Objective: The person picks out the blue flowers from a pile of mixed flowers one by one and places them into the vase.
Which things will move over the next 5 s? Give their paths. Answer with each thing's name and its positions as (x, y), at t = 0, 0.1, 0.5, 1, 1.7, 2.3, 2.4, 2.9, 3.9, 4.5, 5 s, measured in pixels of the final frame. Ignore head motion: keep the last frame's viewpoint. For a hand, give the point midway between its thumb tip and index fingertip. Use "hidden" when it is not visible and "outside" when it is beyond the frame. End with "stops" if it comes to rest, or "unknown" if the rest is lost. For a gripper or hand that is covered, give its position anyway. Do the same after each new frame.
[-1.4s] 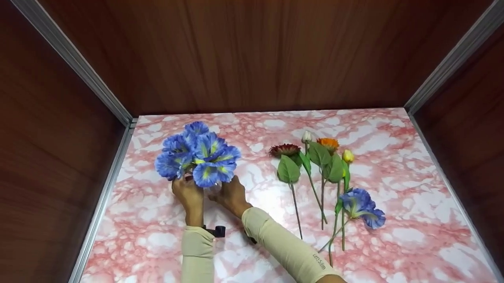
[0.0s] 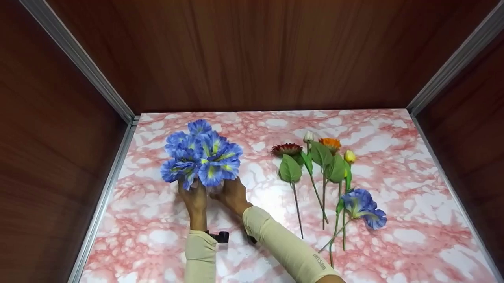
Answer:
blue iris flower with stem: (358, 209) (358, 209) (358, 209) (358, 209) (358, 209) (358, 209) (358, 209) (358, 209) (363, 217) (362, 209) (352, 193)
left hand: (200, 170) (202, 170) (203, 178) (202, 179) (219, 193) (259, 203) (265, 203) (304, 212) (335, 242) (335, 242) (318, 223)
right hand: (220, 180) (220, 179) (220, 179) (219, 179) (255, 181) (293, 195) (303, 198) (339, 212) (353, 225) (350, 223) (336, 207)

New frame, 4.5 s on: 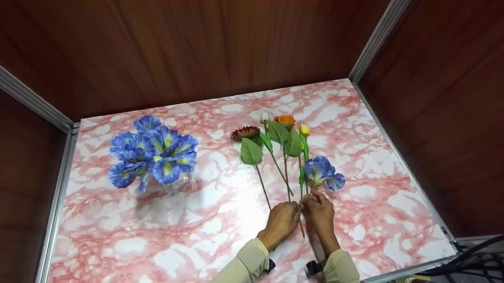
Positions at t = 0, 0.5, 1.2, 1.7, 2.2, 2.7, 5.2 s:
blue iris flower with stem: (320, 176) (309, 163) (290, 118) (271, 108) (271, 107) (259, 101) (174, 139)
left hand: (300, 210) (282, 196) (217, 180) (189, 183) (173, 181) (175, 174) unknown
right hand: (312, 191) (297, 179) (271, 132) (251, 121) (247, 115) (233, 110) (188, 151)

